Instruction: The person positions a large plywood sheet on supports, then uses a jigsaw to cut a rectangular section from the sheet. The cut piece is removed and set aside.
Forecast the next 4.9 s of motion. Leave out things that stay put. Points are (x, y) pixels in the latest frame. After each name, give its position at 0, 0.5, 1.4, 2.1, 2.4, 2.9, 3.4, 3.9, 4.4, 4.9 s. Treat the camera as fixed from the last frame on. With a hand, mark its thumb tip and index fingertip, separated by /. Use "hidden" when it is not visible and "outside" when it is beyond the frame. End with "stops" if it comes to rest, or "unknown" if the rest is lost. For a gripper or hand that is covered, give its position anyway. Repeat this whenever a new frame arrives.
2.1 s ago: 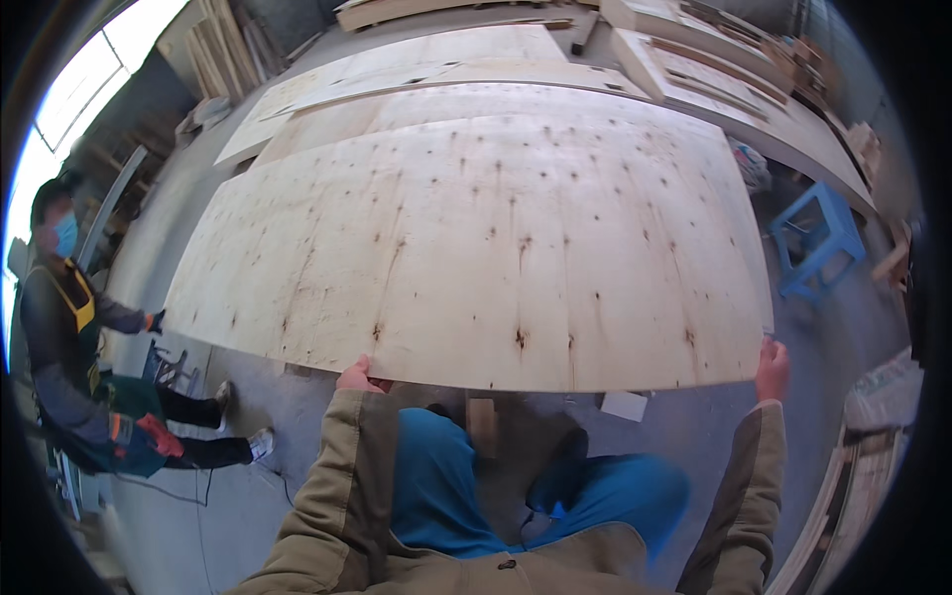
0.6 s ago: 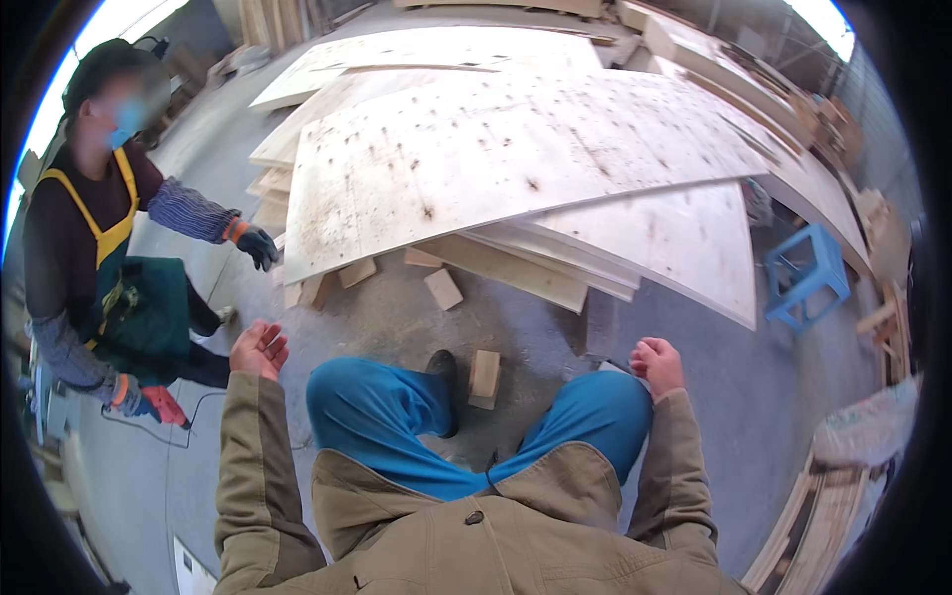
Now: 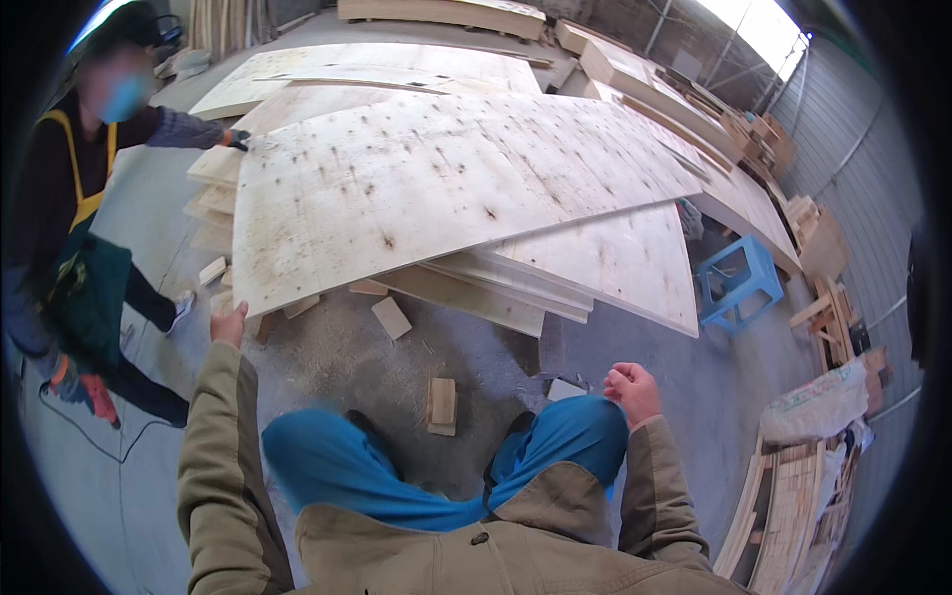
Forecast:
large plywood sheet: (454, 161) (452, 174) (509, 196) (528, 197) (558, 215) (561, 223) (577, 238) (595, 251) (576, 244) (496, 234)
left hand: (243, 304)/(229, 304) (233, 316)/(234, 323) (537, 456)/(526, 455) (331, 318)/(305, 309) (433, 368)/(413, 377) (489, 384)/(480, 384) (614, 425)/(601, 431) (568, 292)/(563, 297) (570, 332)/(567, 330) (588, 404)/(581, 404)
right hand: (613, 372)/(612, 369) (563, 359)/(564, 355) (612, 392)/(628, 386) (603, 416)/(595, 421) (669, 396)/(664, 402) (609, 395)/(596, 393) (703, 401)/(689, 412) (664, 425)/(651, 430) (676, 423)/(664, 432) (717, 410)/(717, 412)

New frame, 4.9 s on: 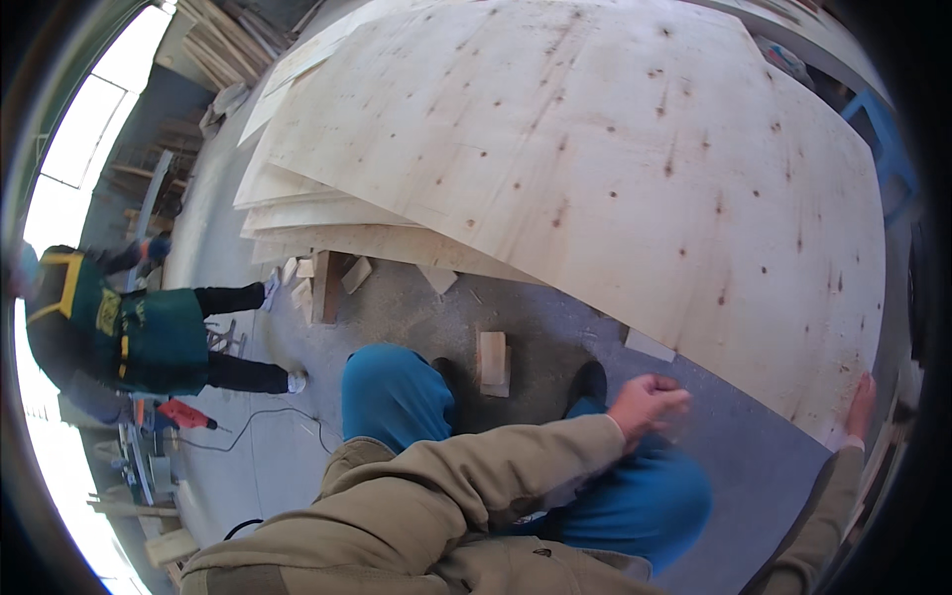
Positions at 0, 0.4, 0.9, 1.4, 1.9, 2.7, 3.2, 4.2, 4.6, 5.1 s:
large plywood sheet: (580, 137) (558, 132) (516, 124) (583, 98) (583, 106) (559, 112) (582, 117) (646, 110) (615, 110) (606, 106)
left hand: (682, 394)/(677, 387) (534, 239)/(545, 243) (540, 236)/(548, 239) (505, 232)/(519, 231) (498, 234)/(501, 234) (457, 239)/(464, 240) (450, 247)/(463, 250) (769, 270)/(758, 256) (742, 303)/(725, 304) (673, 265)/(674, 268)
right hand: (864, 375)/(864, 375) (849, 424)/(851, 435) (835, 400)/(828, 386) (852, 341)/(841, 327) (852, 317)/(837, 303) (847, 310)/(836, 304) (844, 315)/(832, 307) (854, 297)/(838, 279) (863, 303)/(847, 281) (855, 298)/(842, 285)

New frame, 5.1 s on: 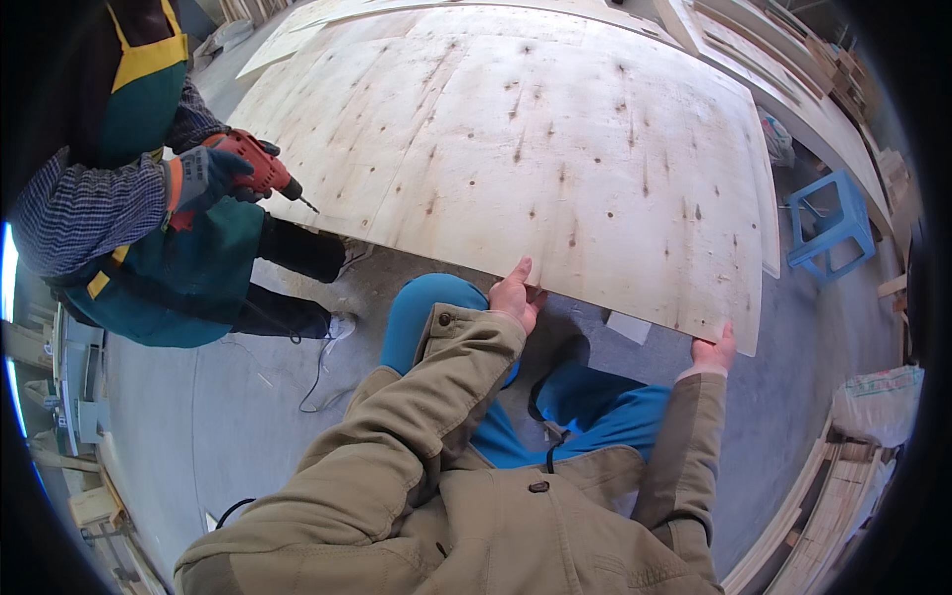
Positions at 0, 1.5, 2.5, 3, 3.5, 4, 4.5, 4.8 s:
large plywood sheet: (498, 134) (502, 123) (518, 120) (521, 131) stops

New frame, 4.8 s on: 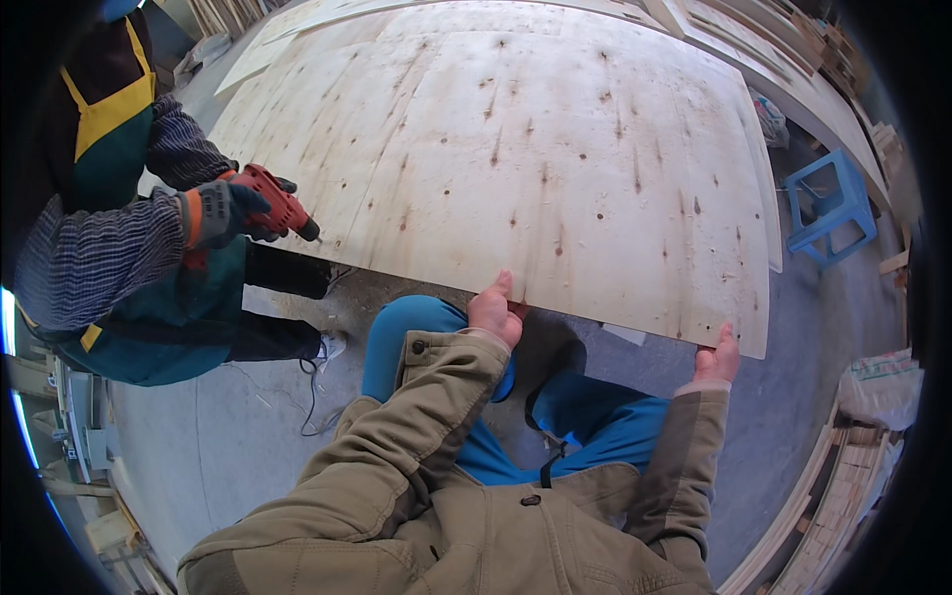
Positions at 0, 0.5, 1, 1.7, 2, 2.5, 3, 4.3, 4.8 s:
large plywood sheet: (495, 131) (494, 129) (492, 129) (493, 130) (493, 130) (494, 130) (494, 130) (537, 144) (545, 141)

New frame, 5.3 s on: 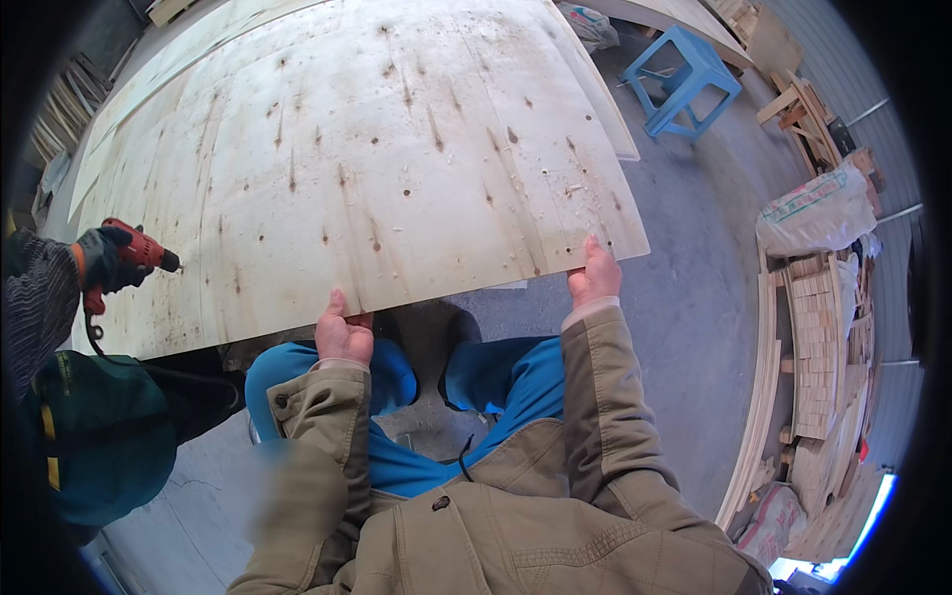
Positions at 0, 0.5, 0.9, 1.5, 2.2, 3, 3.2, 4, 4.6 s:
large plywood sheet: (335, 141) (302, 153) (303, 152) (331, 134) (333, 169) (356, 127) (331, 131) (301, 142) (301, 142)
left hand: (331, 289)/(339, 285) (340, 288)/(347, 281) (342, 289)/(350, 282) (330, 288)/(343, 282) (333, 298)/(344, 293) (332, 297)/(342, 290) (348, 294)/(360, 293) (425, 306)/(442, 307) (398, 282)/(463, 271)
right hand: (593, 235)/(592, 230) (595, 233)/(589, 228) (595, 233)/(587, 227) (588, 240)/(584, 235) (552, 292)/(522, 304) (516, 281)/(505, 301) (564, 280)/(556, 298) (642, 393)/(655, 381) (485, 308)/(490, 285)

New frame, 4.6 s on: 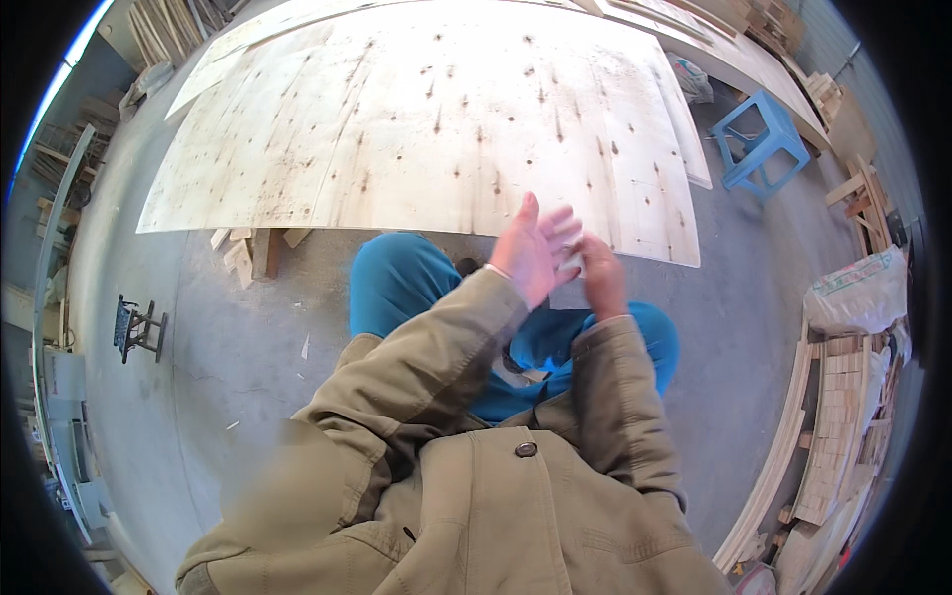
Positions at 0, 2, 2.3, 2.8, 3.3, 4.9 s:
black power cord with yellow socket: hidden hidden hidden (594, 449) (594, 449) (637, 419)
left hand: (530, 196)/(571, 213) (539, 286)/(534, 281) (527, 277)/(527, 274) (494, 268)/(490, 267) (475, 260)/(468, 261) (458, 252)/(456, 251)
right hand: (578, 251)/(584, 238) (798, 494)/(800, 494) (712, 399)/(714, 395) (591, 458)/(592, 458) (555, 489)/(549, 491) (672, 412)/(667, 409)

